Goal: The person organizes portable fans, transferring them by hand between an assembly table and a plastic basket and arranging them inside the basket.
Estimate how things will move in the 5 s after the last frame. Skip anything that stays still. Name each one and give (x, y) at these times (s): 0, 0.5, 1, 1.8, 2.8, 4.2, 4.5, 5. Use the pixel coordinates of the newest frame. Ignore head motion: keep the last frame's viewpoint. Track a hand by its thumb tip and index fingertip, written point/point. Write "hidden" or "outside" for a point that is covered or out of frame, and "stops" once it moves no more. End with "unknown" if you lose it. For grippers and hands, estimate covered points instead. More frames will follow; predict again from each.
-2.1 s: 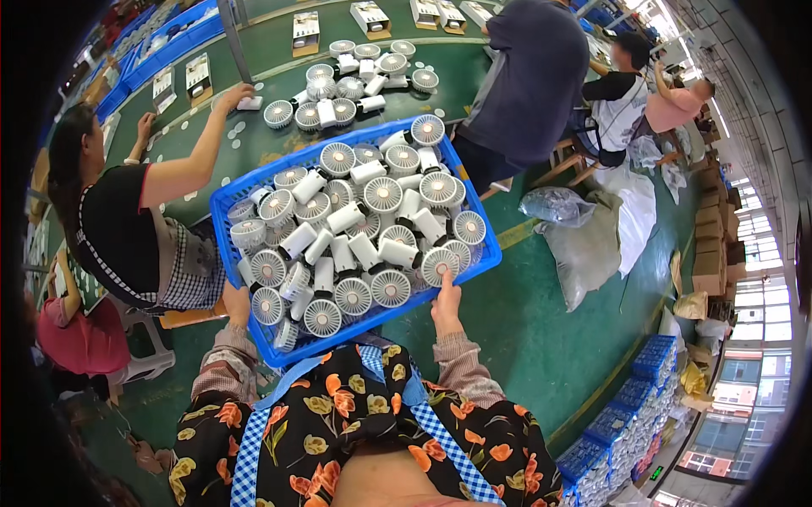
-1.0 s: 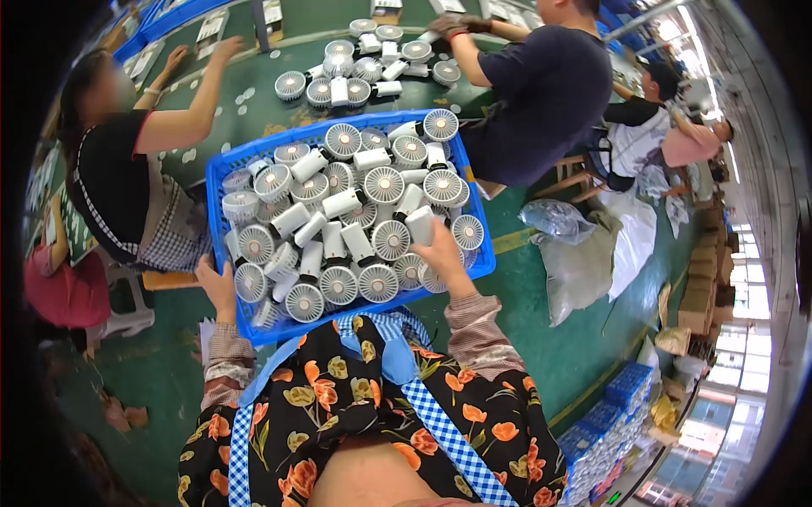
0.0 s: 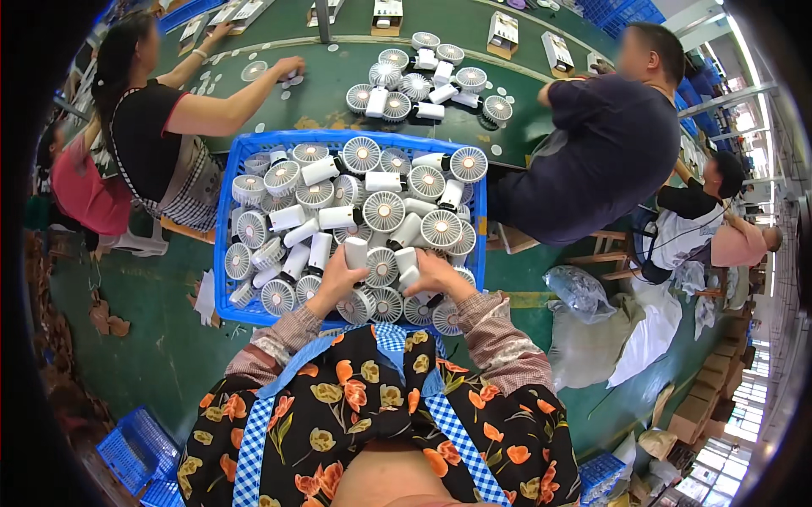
bunch of white portable fans: (381, 264) (390, 265) (381, 240) (365, 106) (352, 92) stops
bunch of white portable fans: hidden hidden hidden hidden (401, 180) (404, 224) (391, 227) (337, 107)
bunch of white portable fans: hidden hidden hidden hidden (413, 232) (425, 255) (427, 249) (404, 142)
left hand: (368, 270)/(357, 249) (381, 278)/(383, 254) (370, 276)/(372, 246) (318, 88)/(327, 90) (359, 165)/(360, 138) (435, 228)/(429, 206) (437, 224)/(440, 212) (338, 126)/(335, 118)
right hand: (407, 295)/(413, 252) (404, 291)/(404, 260) (389, 273)/(384, 234) (411, 81)/(408, 84) (475, 219)/(477, 213) (443, 243)/(438, 236) (431, 243)/(433, 231) (402, 134)/(397, 131)

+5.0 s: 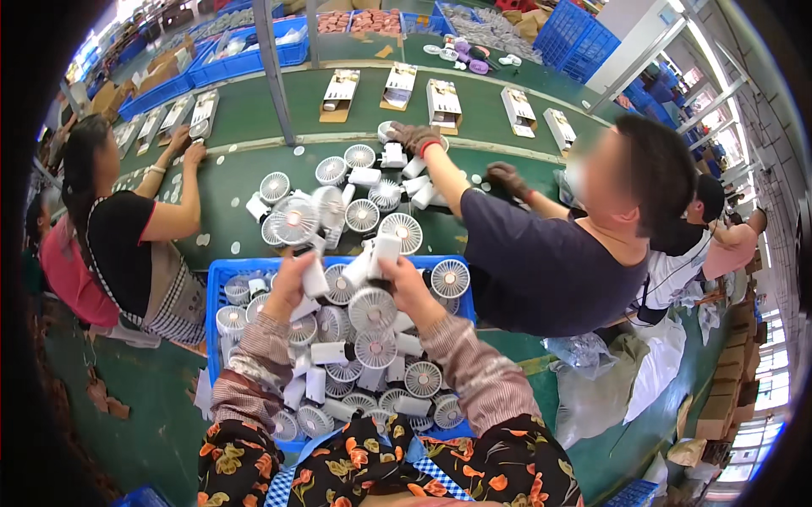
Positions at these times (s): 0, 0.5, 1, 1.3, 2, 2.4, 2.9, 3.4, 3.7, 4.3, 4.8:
bunch of white portable fans: (308, 238) (295, 200) (303, 192) (297, 191) (297, 191) hidden hidden hidden hidden hidden hidden
bunch of white portable fans: (383, 266) (362, 214) (361, 223) stops
white portable fan: hidden hidden (313, 309) (313, 309) (300, 296) (309, 230) (287, 211) stops
white portable fan: hidden hidden (367, 355) (367, 355) (382, 365) (396, 252) (380, 214) stops
left hand: (313, 255)/(309, 242) (298, 229)/(281, 204) (310, 224)/(299, 201) (307, 225)/(297, 200) (315, 311)/(312, 290) (304, 259)/(292, 240) (290, 247)/(273, 222) (225, 374)/(212, 361) (269, 394)/(243, 367) (294, 364)/(299, 339) (303, 363)/(304, 343)
right hand: (380, 259)/(374, 254) (367, 197)/(376, 191) (381, 247)/(394, 216) (373, 364)/(368, 330) (392, 376)/(387, 357) (395, 235)/(397, 233) (384, 243)/(410, 218) (371, 370)/(370, 342) (361, 413)/(358, 392) (310, 388)/(313, 375) (361, 407)/(358, 391)

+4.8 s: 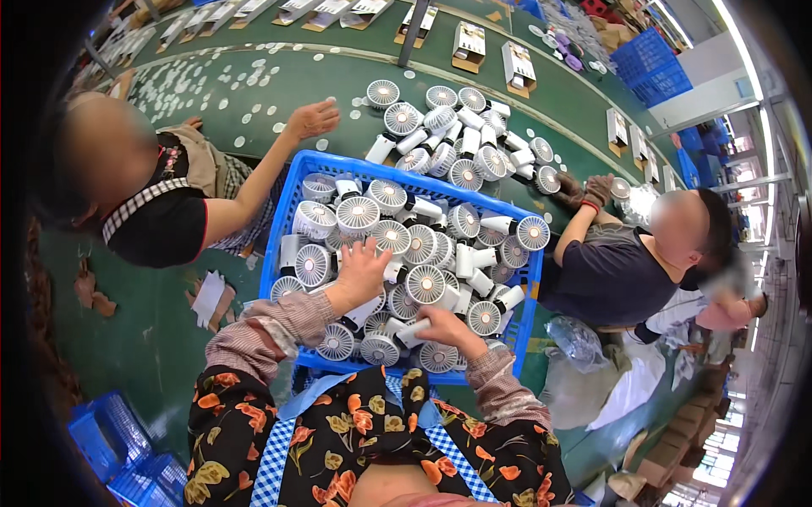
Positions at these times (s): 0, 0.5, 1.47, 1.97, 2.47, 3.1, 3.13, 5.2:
bunch of white portable fans: (368, 276) (344, 257) (382, 109) (397, 113) stops
bunch of white portable fans: (400, 338) (441, 289) (461, 124) (452, 116) (452, 116) (452, 116) (452, 116) hidden
bunch of white portable fans: hidden hidden hidden hidden (440, 307) (451, 303) (453, 299) (419, 213)
left hand: (377, 277)/(387, 256) (352, 256)/(359, 232) (385, 136)/(373, 117) (371, 127)/(359, 122) (329, 236)/(327, 197) (300, 225)/(292, 204) (297, 222)/(288, 204) (373, 182)/(394, 182)
right hand: (419, 335)/(418, 319) (476, 293)/(469, 284) (454, 136)/(471, 142) (460, 230)/(475, 214) (433, 316)/(454, 302) (454, 294)/(465, 285) (459, 287)/(467, 279) (460, 234)/(447, 214)

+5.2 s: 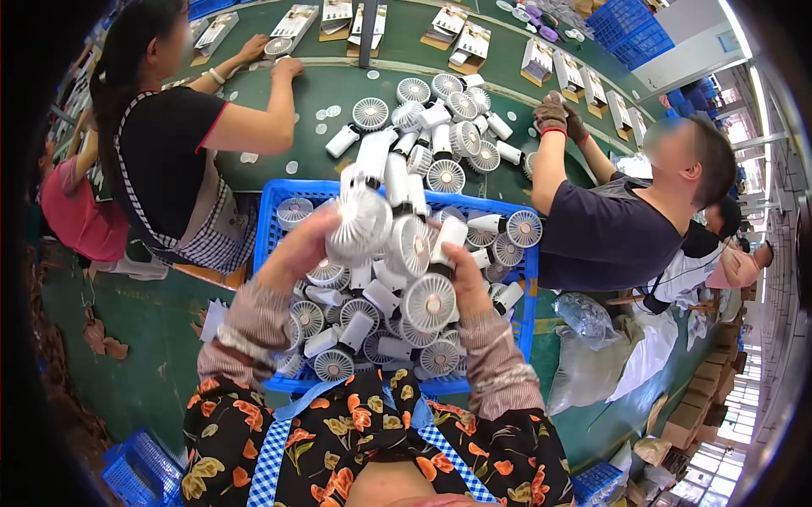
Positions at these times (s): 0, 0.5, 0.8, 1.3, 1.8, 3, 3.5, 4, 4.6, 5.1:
bunch of white portable fans: (396, 234) (398, 130) (398, 133) (398, 133) (398, 133) (398, 133) (398, 133) (398, 133) hidden hidden
bunch of white portable fans: hidden hidden hidden (388, 337) (389, 345) (391, 303) (393, 310) (399, 322) (394, 149) (376, 134)
left hand: (341, 213)/(364, 205) (370, 132)/(359, 120) (354, 159)/(339, 139) (336, 322)/(335, 297) (365, 343)/(361, 316) (375, 302)/(367, 275) (371, 308)/(371, 279) (377, 317)/(385, 294) (369, 141)/(381, 129) (358, 128)/(333, 119)
right hand: (443, 249)/(429, 227) (445, 117)/(449, 117) (448, 131)/(475, 136) (457, 337)/(466, 319) (411, 370)/(420, 344) (414, 303)/(414, 291) (418, 304)/(410, 294) (433, 319)/(416, 310) (436, 146)/(417, 143) (399, 150)/(422, 132)

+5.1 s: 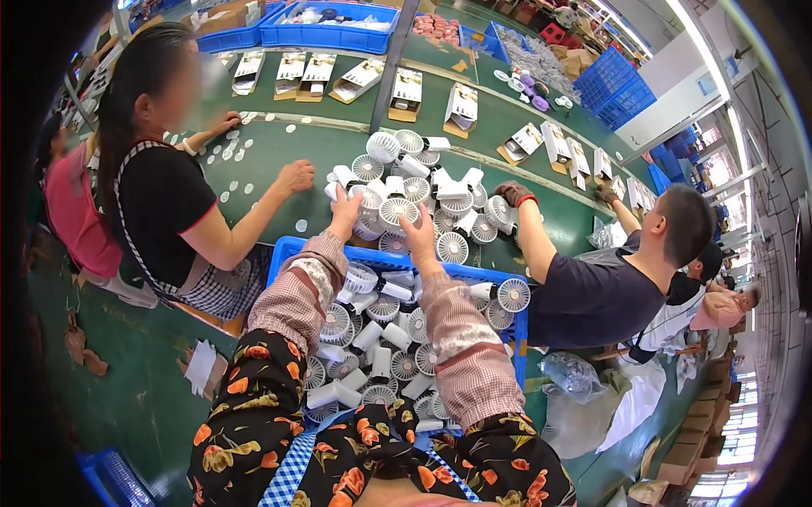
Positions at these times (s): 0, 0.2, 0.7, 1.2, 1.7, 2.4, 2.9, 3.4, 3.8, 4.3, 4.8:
left hand: (360, 195)/(336, 183) (343, 218)/(323, 195) (313, 358)/(306, 336) (346, 389)/(342, 367) (352, 388)/(349, 367) (375, 389)/(375, 370) (380, 387)/(381, 370) stops
right hand: (400, 219)/(420, 202) (412, 292)/(425, 268) (460, 401)/(469, 381) outside outside outside outside outside outside outside (525, 438)/(534, 423)

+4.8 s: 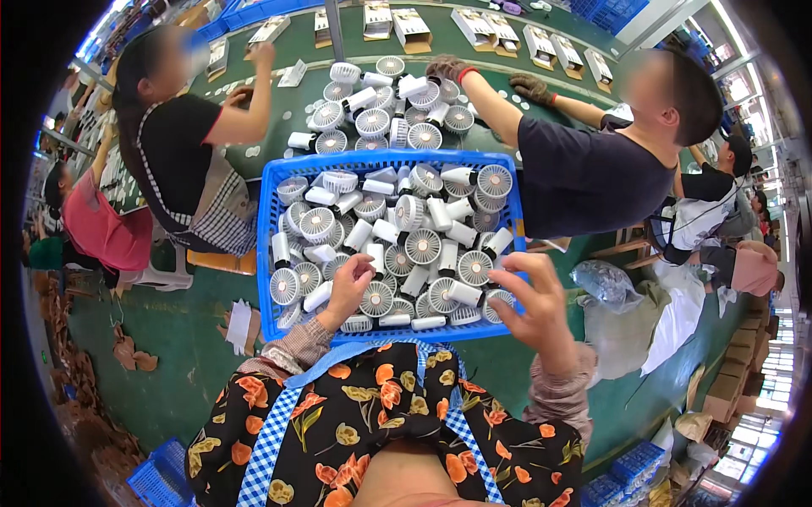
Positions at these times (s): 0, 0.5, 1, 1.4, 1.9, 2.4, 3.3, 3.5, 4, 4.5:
bunch of white portable fans: (472, 298) (472, 298) (465, 291) (472, 283) (485, 264) (468, 265) (472, 258) (467, 245) (396, 112) (363, 101)
left hand: (368, 272)/(370, 261) (384, 268)/(386, 254) (411, 258)/(399, 242) (423, 232)/(416, 207) (465, 219)/(458, 198) (463, 247)/(455, 234) (464, 268)/(465, 255) (455, 261)/(457, 243) (391, 130)/(390, 118) (354, 112)/(345, 101)
right hand: (495, 301)/(496, 276) (484, 303)/(499, 289) (467, 310)/(481, 286) (464, 297)/(475, 287) (482, 268)/(494, 264) (467, 277)/(480, 256) (464, 283)/(475, 251) (457, 276)/(471, 233) (404, 143)/(407, 94) (364, 121)/(368, 90)

